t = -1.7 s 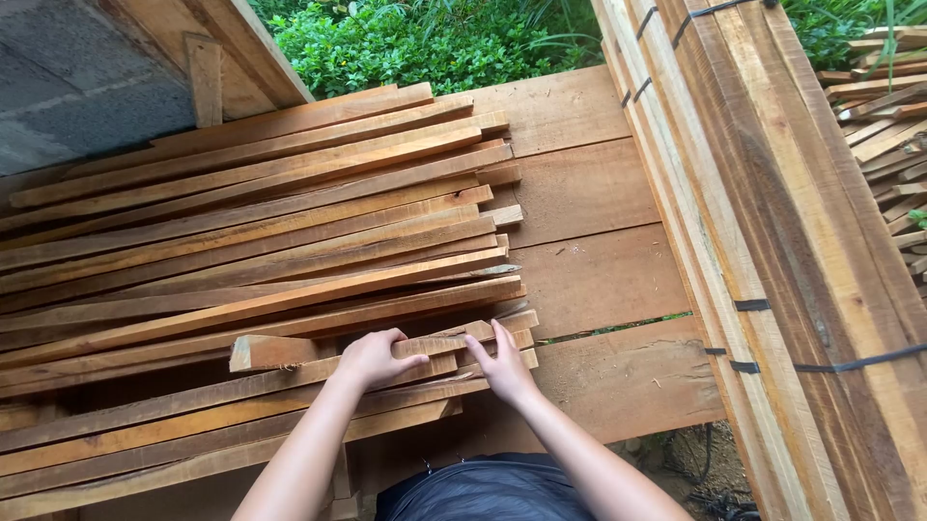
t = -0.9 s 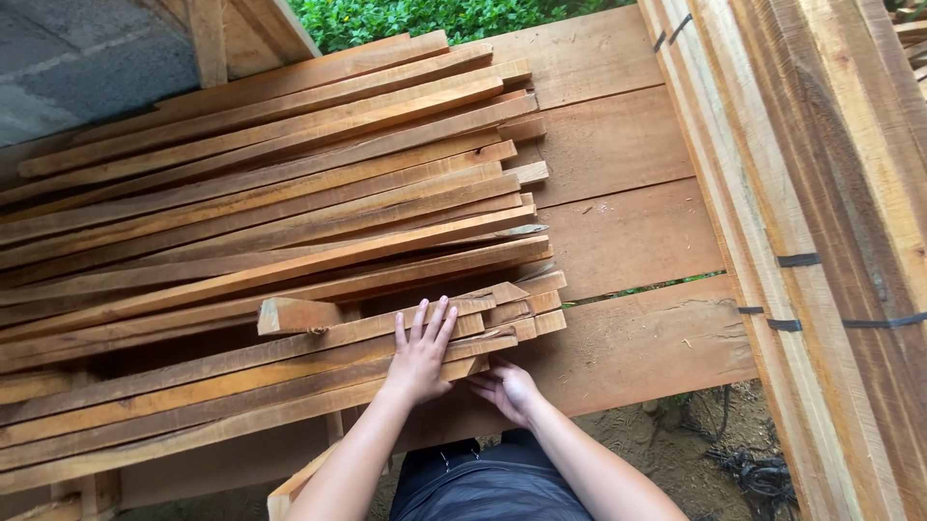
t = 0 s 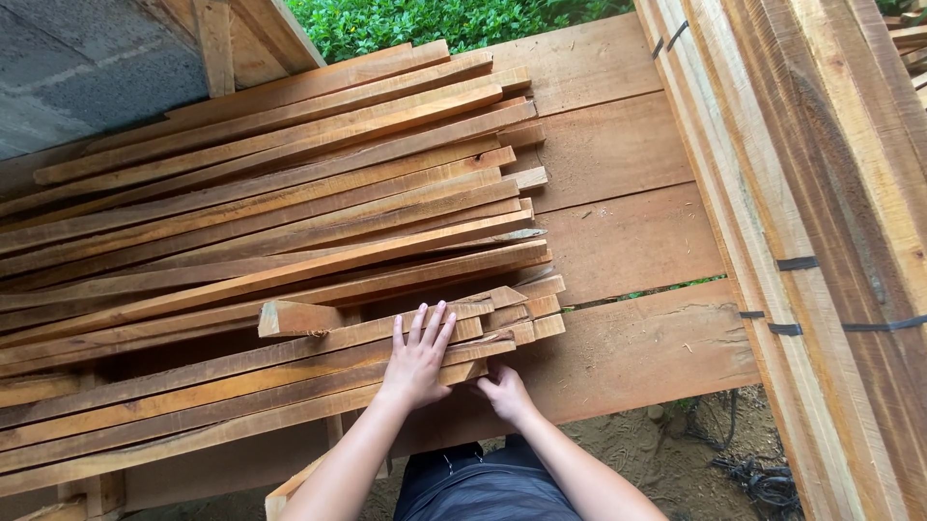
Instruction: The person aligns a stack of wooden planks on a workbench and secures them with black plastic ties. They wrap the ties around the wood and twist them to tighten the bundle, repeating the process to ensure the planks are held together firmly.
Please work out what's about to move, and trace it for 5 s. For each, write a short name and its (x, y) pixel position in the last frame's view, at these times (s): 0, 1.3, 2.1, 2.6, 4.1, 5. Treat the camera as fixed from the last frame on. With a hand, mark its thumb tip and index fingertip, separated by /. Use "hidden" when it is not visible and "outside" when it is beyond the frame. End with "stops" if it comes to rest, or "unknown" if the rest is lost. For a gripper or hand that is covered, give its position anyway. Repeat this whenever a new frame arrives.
stack of narrow wooden planks: (282, 376) (293, 385) (294, 381) (298, 381) (302, 379) (306, 375)
pale plank with slanted tip: (243, 426) (268, 425) stops
left hand: (448, 392)/(451, 313) (456, 391)/(443, 313) (461, 394)/(445, 310) (462, 392)/(444, 310) (463, 393)/(448, 311) (499, 358)/(460, 291)
right hand: (477, 379)/(473, 362) (569, 290)/(553, 310) (561, 279)/(557, 294) (544, 283)/(549, 295) (526, 281)/(534, 322) (533, 264)/(548, 297)

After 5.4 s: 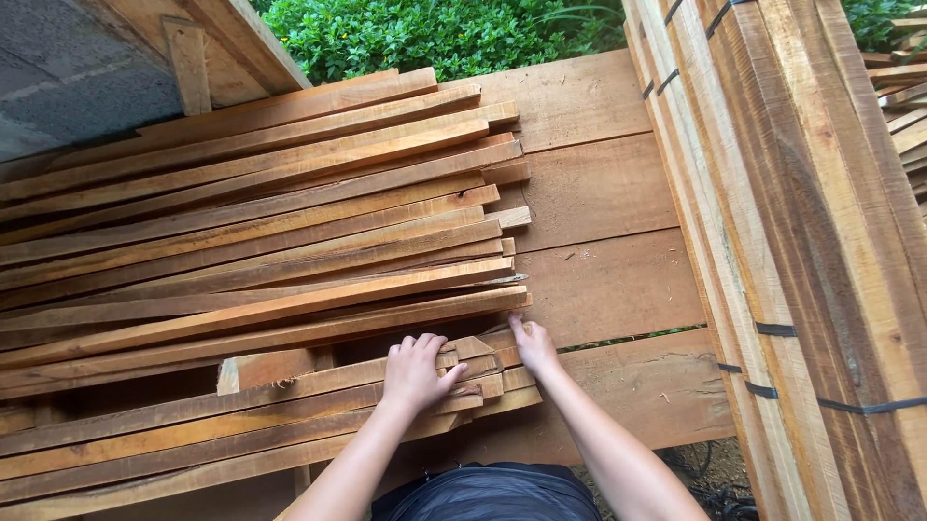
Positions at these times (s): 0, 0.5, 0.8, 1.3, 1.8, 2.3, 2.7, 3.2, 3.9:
stack of narrow wooden planks: (272, 417) (269, 420) (271, 421) (269, 423) (275, 425) (268, 431) (255, 436) (255, 438) (263, 432)
left hand: (463, 367)/(441, 339) (461, 360)/(447, 341) (461, 359)/(446, 339) (496, 352)/(480, 333) (496, 351)/(477, 331) (464, 343)/(443, 329) (445, 366)/(421, 345) (447, 369)/(424, 349) (442, 355)/(427, 353)
right hand: (511, 316)/(521, 342) (516, 313)/(513, 321) (518, 307)/(520, 320) (517, 306)/(491, 331) (507, 310)/(495, 327) (516, 351)/(523, 345) (475, 408)/(489, 356) stops

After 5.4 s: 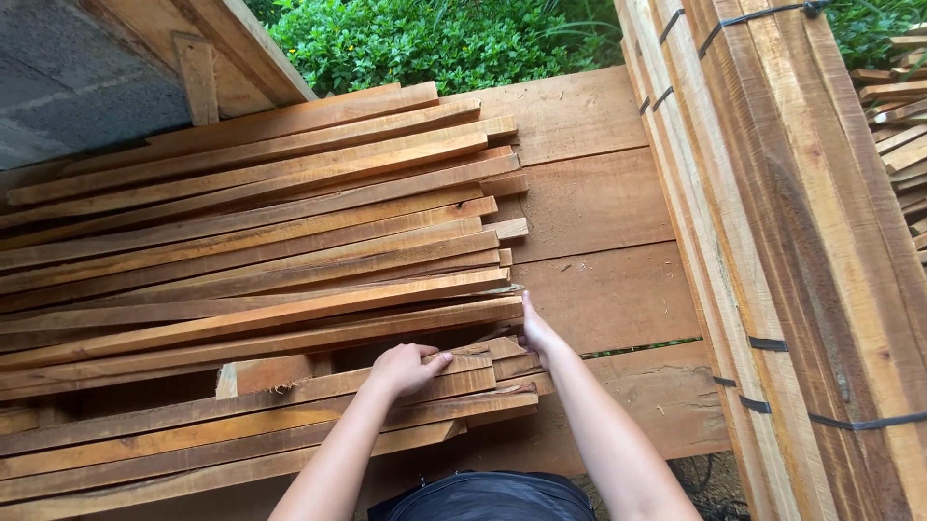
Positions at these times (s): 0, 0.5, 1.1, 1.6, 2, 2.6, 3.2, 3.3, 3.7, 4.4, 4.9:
stack of narrow wooden planks: (272, 421) (274, 422) (274, 421) (269, 420) (270, 419) (261, 419) (262, 419) (261, 418) (261, 421) (257, 423) (250, 415)
left hand: (451, 356)/(437, 356) (450, 354)/(438, 354) (451, 354)/(441, 351) (453, 358)/(434, 349) (456, 357)/(439, 348) (455, 355)/(437, 343) (452, 357)/(435, 343) (456, 374)/(435, 328) (460, 417)/(440, 336) (455, 389)/(436, 333) (455, 381)/(439, 331)
right hand: (525, 292)/(521, 308) (529, 291)/(524, 310) (525, 295)/(522, 314) (543, 304)/(521, 330) (534, 303)/(510, 333) (525, 309)/(516, 322) (535, 321)/(521, 334) (550, 340)/(543, 350) (469, 415)/(474, 411) (439, 414)/(460, 403) (444, 411)/(460, 406)

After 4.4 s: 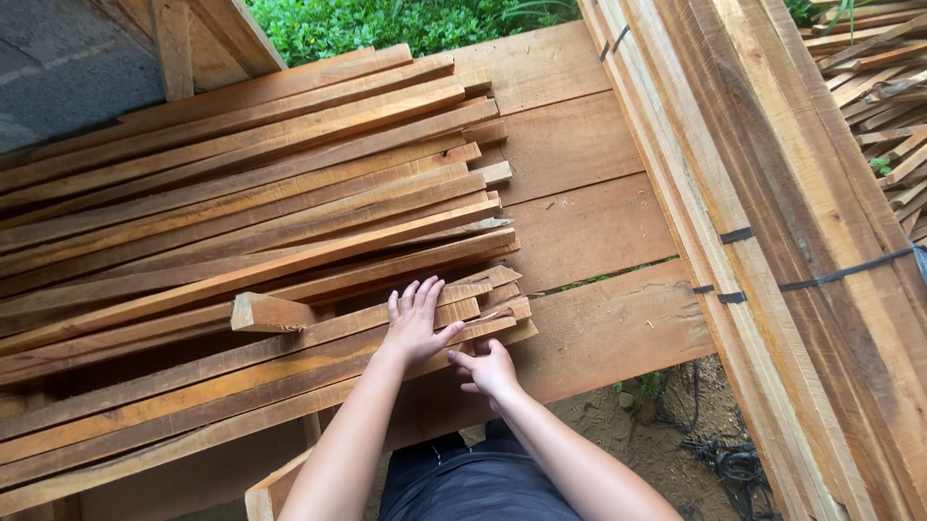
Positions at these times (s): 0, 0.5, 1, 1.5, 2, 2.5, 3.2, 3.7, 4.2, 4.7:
pale plank with slanted tip: (239, 430) (239, 418) (285, 404) stops
left hand: (462, 329)/(438, 280) (461, 321)/(440, 278) (458, 371)/(433, 281) (451, 380)/(431, 285) (450, 374)/(432, 285) (453, 374)/(433, 285) (452, 373)/(439, 287) (452, 370)/(439, 284) (464, 353)/(434, 279) (463, 347)/(438, 281)
right hand: (449, 352)/(468, 345) (454, 350)/(468, 350) (562, 291)/(552, 305) (541, 328)/(547, 302) (551, 318)/(545, 303) (519, 345)/(545, 302) (511, 357)/(536, 310) (504, 361)/(532, 325) (551, 270)/(532, 276) (545, 270)/(521, 279)

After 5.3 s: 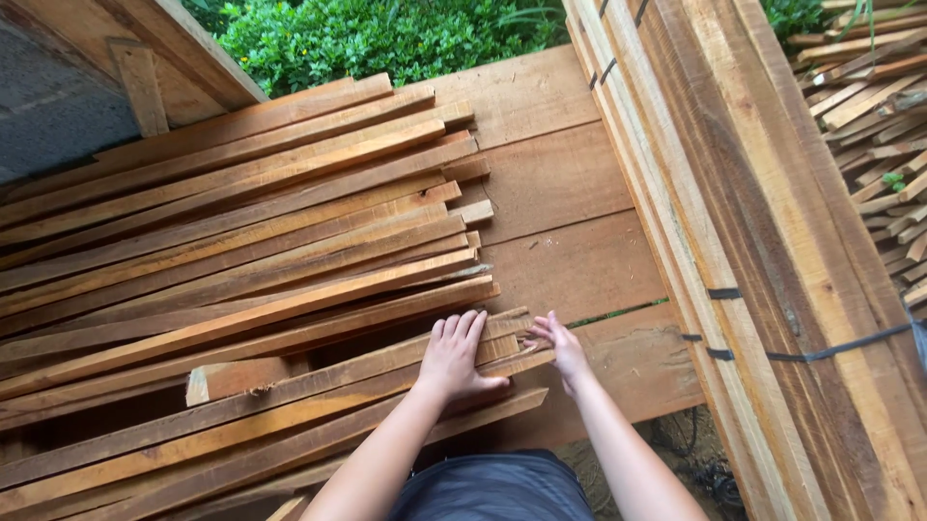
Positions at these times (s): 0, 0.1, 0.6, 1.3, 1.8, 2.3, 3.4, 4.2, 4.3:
stack of narrow wooden planks: (275, 423) (278, 426) (261, 433) (259, 437) (256, 437) (257, 431) (255, 426) stops
dark brown plank with split end: (297, 444) (300, 449) (273, 451) (273, 451) (273, 451) (273, 451) (273, 451) (266, 439) (269, 433)
left hand: (507, 387)/(477, 310) (500, 393)/(471, 313) (442, 362)/(416, 343) (434, 354)/(415, 343) (432, 350)/(418, 337) (442, 360)/(419, 333) (440, 360)/(421, 332) (427, 408)/(426, 330) (427, 412)/(429, 331)
right hand: (553, 314)/(537, 320) (547, 318)/(536, 318) (507, 280)/(502, 298) (495, 260)/(500, 278) (500, 253)/(502, 275) (509, 254)/(504, 285) (551, 276)/(529, 295) (529, 296)/(510, 316) (532, 297)/(510, 316)

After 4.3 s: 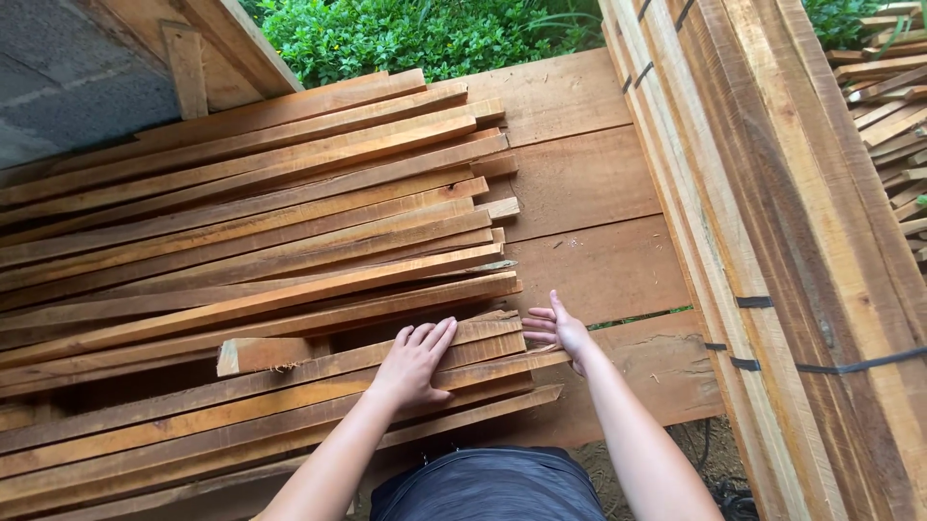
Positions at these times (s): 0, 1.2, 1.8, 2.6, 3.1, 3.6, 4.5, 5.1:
stack of narrow wooden planks: (275, 407) (269, 409) (268, 382) stops
pale plank with slanted tip: (290, 465) (290, 465) (290, 465) (290, 465) (290, 465) (290, 465) (290, 465) (276, 436)
dark brown plank with split end: (290, 418) (262, 408) stops
left hand: (449, 401)/(453, 321) (465, 395)/(455, 314) (443, 384)/(413, 322) (232, 453)/(194, 382) (202, 460)/(184, 393) (196, 466)/(190, 397) (192, 469)/(176, 404) (192, 474)/(186, 452)
right hand: (554, 292)/(530, 311) (552, 320)/(550, 332) (535, 353)/(552, 330) (329, 418)/(349, 373) (145, 474)/(159, 417) (218, 461)/(206, 401) (241, 468)/(229, 399) (232, 475)/(235, 457)

